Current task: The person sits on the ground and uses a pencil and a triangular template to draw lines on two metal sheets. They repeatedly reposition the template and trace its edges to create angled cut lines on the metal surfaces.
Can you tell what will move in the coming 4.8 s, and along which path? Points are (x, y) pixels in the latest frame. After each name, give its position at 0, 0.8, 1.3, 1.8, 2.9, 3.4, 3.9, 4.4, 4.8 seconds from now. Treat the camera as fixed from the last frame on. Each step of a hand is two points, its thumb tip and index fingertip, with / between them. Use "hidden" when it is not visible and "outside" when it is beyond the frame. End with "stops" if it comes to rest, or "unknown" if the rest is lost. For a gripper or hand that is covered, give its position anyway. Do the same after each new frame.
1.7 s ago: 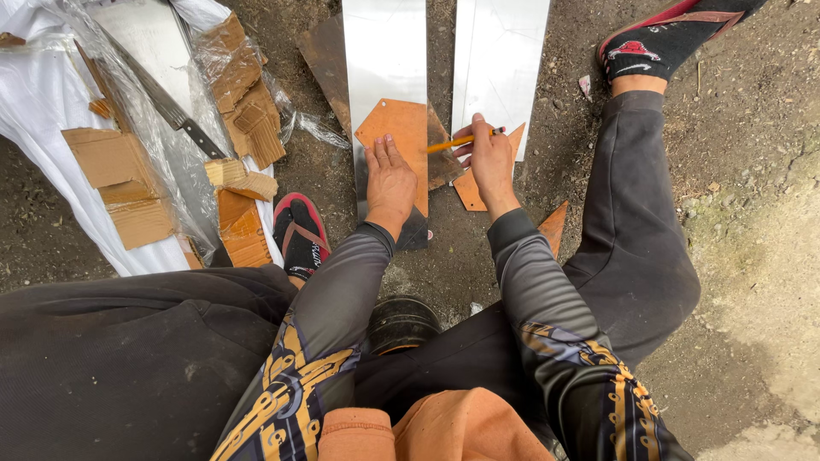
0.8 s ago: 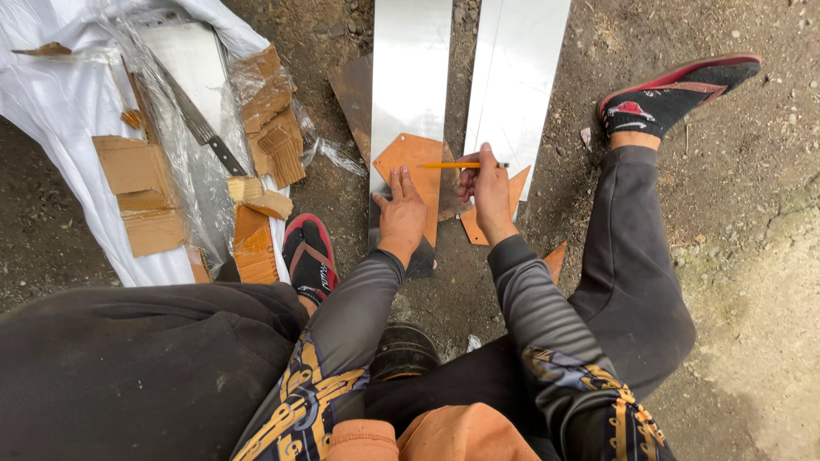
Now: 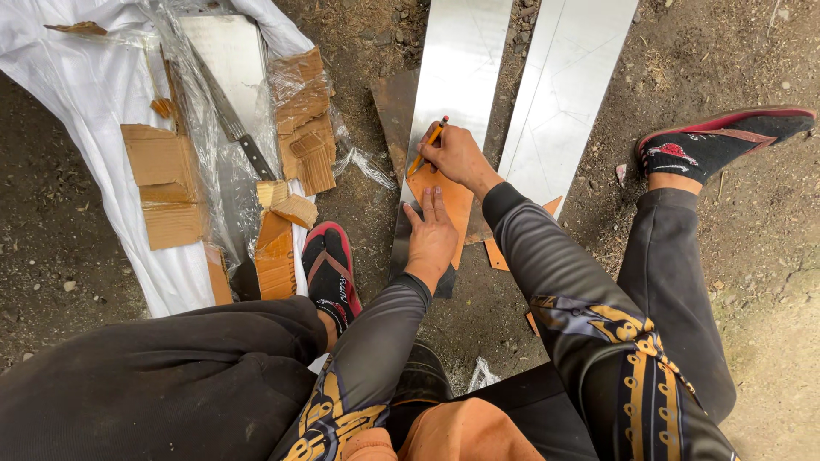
yellow pencil: (428, 145) (468, 132) (474, 142) (484, 148) (476, 262) (520, 297) (602, 275) (714, 248) (709, 247)
short shiny metal sheet: (448, 113) (448, 113) (448, 113) (448, 113) (449, 148) (451, 202) (465, 154) (476, 105) (432, 134)
large orange template: (442, 202) (446, 193) (445, 192) (445, 192) (452, 233) (477, 272) (543, 251) (697, 178) (730, 184)
left hand: (442, 229)/(436, 202) (439, 230)/(437, 204) (440, 231)/(437, 204) (439, 230)/(438, 201) (444, 249)/(440, 241) (500, 205)/(518, 176) (525, 171)/(508, 149) (502, 79)/(464, 82) (490, 117)/(457, 106)
right hand: (419, 147)/(428, 152) (461, 130)/(467, 135) (469, 139)/(471, 146) (478, 144)/(483, 151) (464, 275)/(465, 274) (510, 317)/(519, 317) (603, 286)/(600, 281) (694, 240)/(688, 235) (701, 224)/(696, 225)

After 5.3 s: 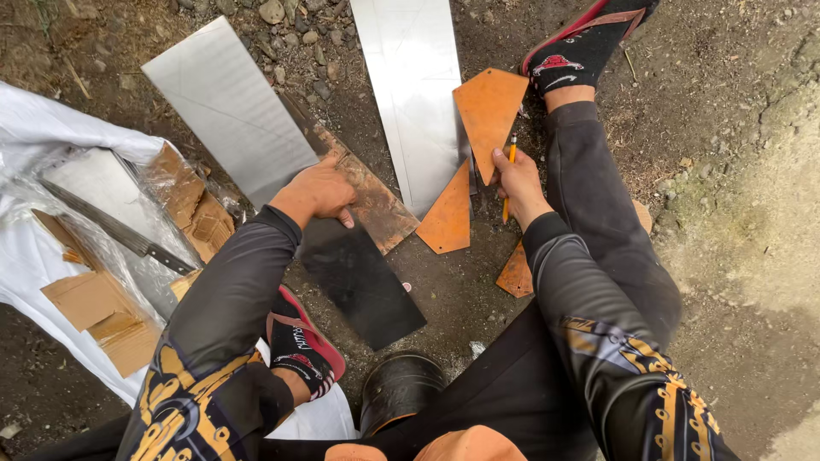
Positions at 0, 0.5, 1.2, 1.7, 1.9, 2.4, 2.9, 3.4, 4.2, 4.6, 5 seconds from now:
yellow pencil: (510, 173) (505, 196) (479, 180) (377, 160) (356, 163) (355, 179) (351, 193) (350, 190) (355, 182) (353, 186) (351, 189)
short shiny metal sheet: (288, 179) (309, 210) (311, 211) (320, 219) (317, 216) (302, 219) (303, 218) stops
large orange template: (489, 115) (474, 134) stops
worn orange triangular template: (516, 273) (511, 265) (467, 228) (361, 212) (340, 212) (336, 208) stops
left hand: (350, 230)/(341, 208) (343, 181)/(340, 151) (305, 236)/(302, 243) (324, 248)/(324, 254) (326, 248)/(323, 254) (331, 243)/(306, 219) stops
right hand: (496, 153)/(494, 159) (494, 206)/(509, 209) (463, 193)/(480, 184) (363, 170)/(377, 162) (341, 171)/(355, 157) (346, 192)/(357, 175) (342, 206)/(350, 184) (341, 204)/(349, 182) (340, 200)/(357, 180) (341, 200)/(349, 172) (341, 203)/(347, 177)

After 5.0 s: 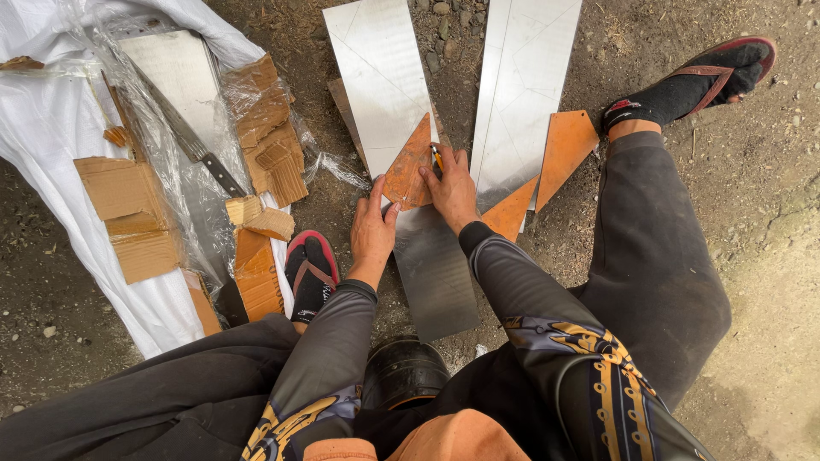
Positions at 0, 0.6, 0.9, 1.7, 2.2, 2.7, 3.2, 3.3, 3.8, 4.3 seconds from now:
yellow pencil: (437, 159) (437, 157) (437, 157) (437, 161) (456, 159) (444, 161) stops
right hand: (422, 169)/(436, 145) (421, 168)/(434, 142) (421, 168)/(433, 142) (421, 169)/(431, 144) (439, 164)/(438, 154) (428, 170)/(435, 156) stops

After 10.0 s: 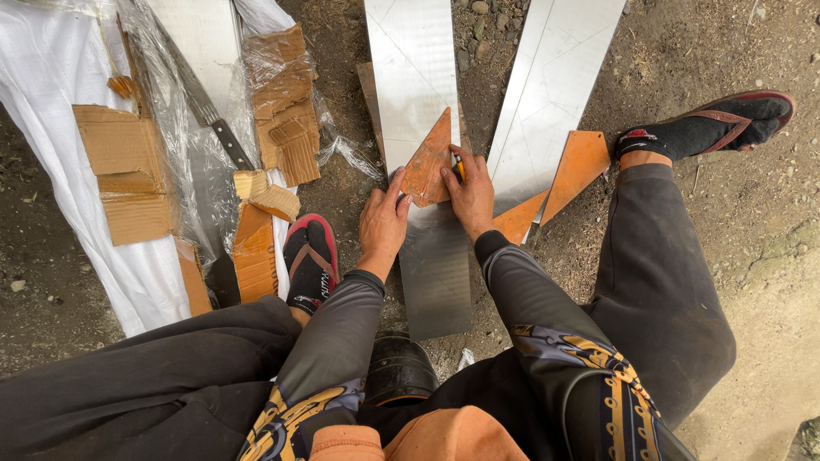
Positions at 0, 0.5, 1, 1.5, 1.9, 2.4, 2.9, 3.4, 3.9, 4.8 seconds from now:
yellow pencil: (460, 169) (462, 169) (461, 169) (460, 168) (459, 168) (460, 169) (459, 168) (458, 167) (458, 169) (496, 136)
worn orange triangular template: (428, 165) (430, 165) (430, 165) (430, 165) (429, 165) (429, 166) (429, 166) (428, 166) (438, 147) (436, 140)
left hand: (409, 200)/(400, 168) (410, 200)/(401, 168) (411, 200)/(401, 168) (411, 200)/(402, 167) (410, 199)/(401, 167) (410, 201)/(402, 169) (410, 201)/(401, 170) (411, 201)/(401, 168) (435, 185)/(436, 149) (440, 184)/(436, 153)
right hand: (443, 169)/(453, 146) (444, 169)/(453, 147) (445, 168)/(453, 146) (445, 168)/(454, 146) (444, 168)/(452, 146) (444, 169)/(452, 147) (443, 170)/(452, 148) (443, 169)/(452, 148) (444, 169)/(453, 147) (515, 116)/(490, 126)

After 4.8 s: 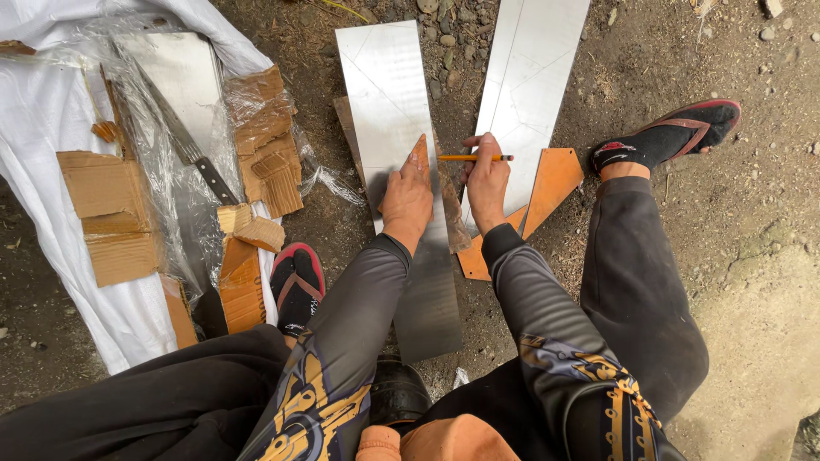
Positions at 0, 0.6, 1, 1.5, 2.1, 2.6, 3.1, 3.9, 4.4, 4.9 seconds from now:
yellow pencil: (471, 158) (452, 157) (456, 202) (468, 215) (450, 162) (450, 208) (442, 254) (417, 274) (369, 217) (446, 145)
worn orange triangular template: (416, 164) (417, 163) (417, 165) (419, 163) (416, 164) (416, 165) (416, 165) (416, 156) (418, 156) (394, 179)
left hand: (423, 206)/(417, 176) (425, 217)/(415, 173) (420, 192)/(421, 165) (418, 194)/(417, 163) (415, 192)/(414, 167) (415, 193)/(417, 166) (417, 192)/(418, 159) (420, 194)/(414, 179) (425, 199)/(415, 179) (415, 185)/(410, 171)
right hand: (487, 138)/(465, 148) (450, 152)/(450, 158) (449, 197)/(456, 200) (461, 212)/(466, 210) (444, 160)/(448, 157) (444, 206)/(452, 203) (436, 249)/(444, 249) (408, 262)/(416, 258) (373, 271)/(372, 253) (443, 143)/(445, 147)

